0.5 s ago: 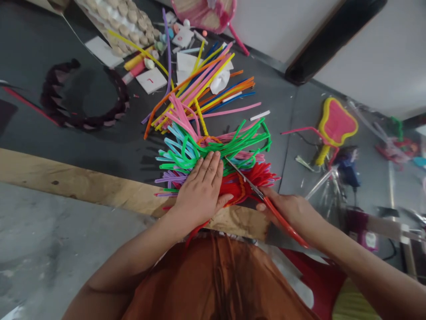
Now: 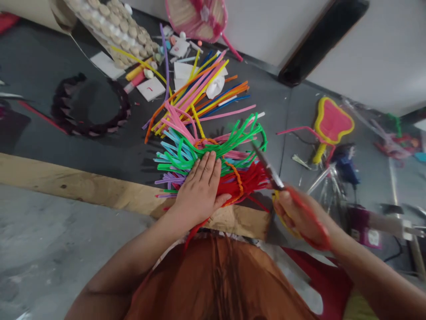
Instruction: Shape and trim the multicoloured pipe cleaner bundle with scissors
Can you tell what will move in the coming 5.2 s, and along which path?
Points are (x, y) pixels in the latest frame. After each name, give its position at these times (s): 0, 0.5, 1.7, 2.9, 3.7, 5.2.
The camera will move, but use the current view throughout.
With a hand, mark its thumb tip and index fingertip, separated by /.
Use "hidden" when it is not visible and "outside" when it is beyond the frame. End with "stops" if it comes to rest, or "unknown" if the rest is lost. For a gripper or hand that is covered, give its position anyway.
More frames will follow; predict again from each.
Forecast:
multicoloured pipe cleaner bundle: (212, 169) (212, 169) (212, 169) (212, 169) (212, 169) (188, 104)
red and yellow handled scissors: (283, 191) (303, 187) (256, 190) (310, 167) (307, 171) (307, 171)
right hand: (276, 191)/(266, 193) (299, 200)/(290, 183) (250, 196)/(250, 192) (300, 173)/(307, 161) (229, 162)/(225, 163) (372, 147)/(330, 143)

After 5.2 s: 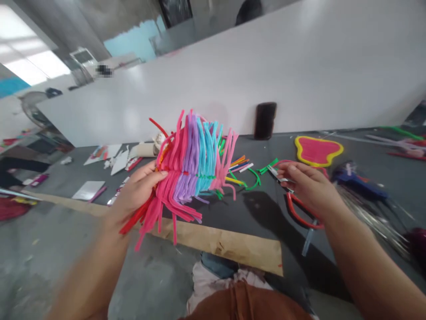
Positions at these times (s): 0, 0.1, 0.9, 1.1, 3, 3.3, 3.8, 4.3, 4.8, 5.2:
multicoloured pipe cleaner bundle: (188, 171) (191, 174) (215, 211) (216, 213) (222, 216) (221, 215) (217, 221) (221, 219) (219, 213) (222, 211)
red and yellow handled scissors: (293, 194) (293, 194) (293, 194) (293, 194) (285, 197) (249, 193) (228, 183) (239, 178) (312, 247) (329, 229)
left hand: (169, 172)/(175, 165) (170, 172)/(175, 166) (226, 251)/(225, 228) (213, 220)/(217, 205) (237, 236)/(217, 198) (238, 239)/(222, 200) (227, 240)/(205, 199) (221, 235)/(203, 200) (246, 263)/(237, 220) (239, 244)/(239, 219)
right hand: (286, 165)/(278, 168) (280, 167)/(269, 173) (278, 237)/(274, 230) (276, 226)/(274, 217) (284, 198)/(283, 204) (241, 208)/(244, 198) (223, 186)/(224, 182) (236, 185)/(233, 176) (307, 266)/(301, 235) (323, 242)/(330, 219)

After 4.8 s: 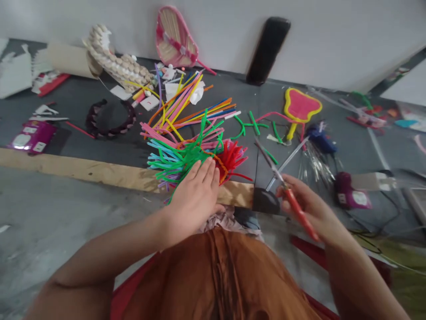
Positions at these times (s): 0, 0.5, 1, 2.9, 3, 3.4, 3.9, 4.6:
multicoloured pipe cleaner bundle: (196, 162) (198, 161) hidden hidden (208, 177) (204, 176) (203, 172) (201, 170)
red and yellow handled scissors: (285, 187) (290, 174) (309, 175) (274, 166) stops
left hand: (222, 205)/(217, 168) (214, 190)/(216, 168) unknown
right hand: (279, 201)/(275, 178) (284, 183)/(292, 167) (299, 186)/(298, 171) (284, 141)/(269, 140) (262, 156)/(247, 155) (216, 192)/(212, 156) (216, 200)/(219, 155) (221, 163)/(218, 161)

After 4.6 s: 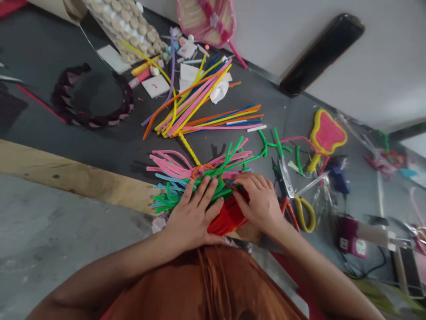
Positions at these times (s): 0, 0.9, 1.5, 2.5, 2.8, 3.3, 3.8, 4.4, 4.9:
left hand: (226, 239)/(222, 199) (229, 238)/(220, 189) (227, 240)/(220, 194) (228, 236)/(220, 191) (228, 238)/(221, 189) (228, 240)/(215, 184) (225, 242)/(218, 186) (226, 245)/(219, 187) (224, 243)/(225, 194)
right hand: (237, 188)/(234, 184) (230, 178)/(215, 171) (221, 171)/(226, 174) (237, 173)/(238, 174) (219, 211)/(213, 186) (243, 188)/(234, 185) (233, 184)/(226, 186) (236, 183)/(229, 186) (232, 184)/(226, 187)

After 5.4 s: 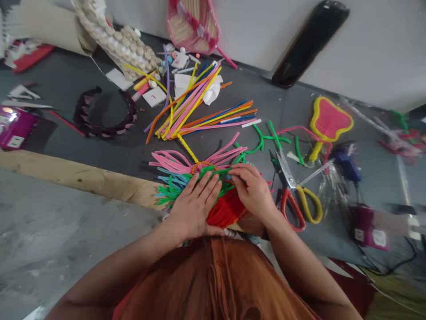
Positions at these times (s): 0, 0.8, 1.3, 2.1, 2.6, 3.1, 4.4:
red and yellow handled scissors: (292, 185) (298, 189) (271, 219) (247, 213) (247, 212) (247, 215) (273, 215)
right hand: (235, 175)/(226, 175) (299, 201)/(304, 183) (282, 234)/(264, 215) (245, 225)/(239, 206) (243, 222)/(239, 208) (242, 220)/(238, 212) (266, 217)/(255, 218)

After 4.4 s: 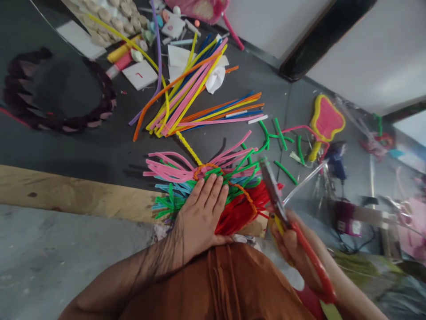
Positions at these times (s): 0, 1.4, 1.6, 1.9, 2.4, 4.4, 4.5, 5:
red and yellow handled scissors: (286, 222) (257, 220) (256, 219) (256, 220) hidden (263, 217) (262, 222) (303, 181)
right hand: (279, 225)/(263, 223) (255, 229)/(246, 215) (252, 227)/(245, 215) (253, 223)/(247, 213) unknown

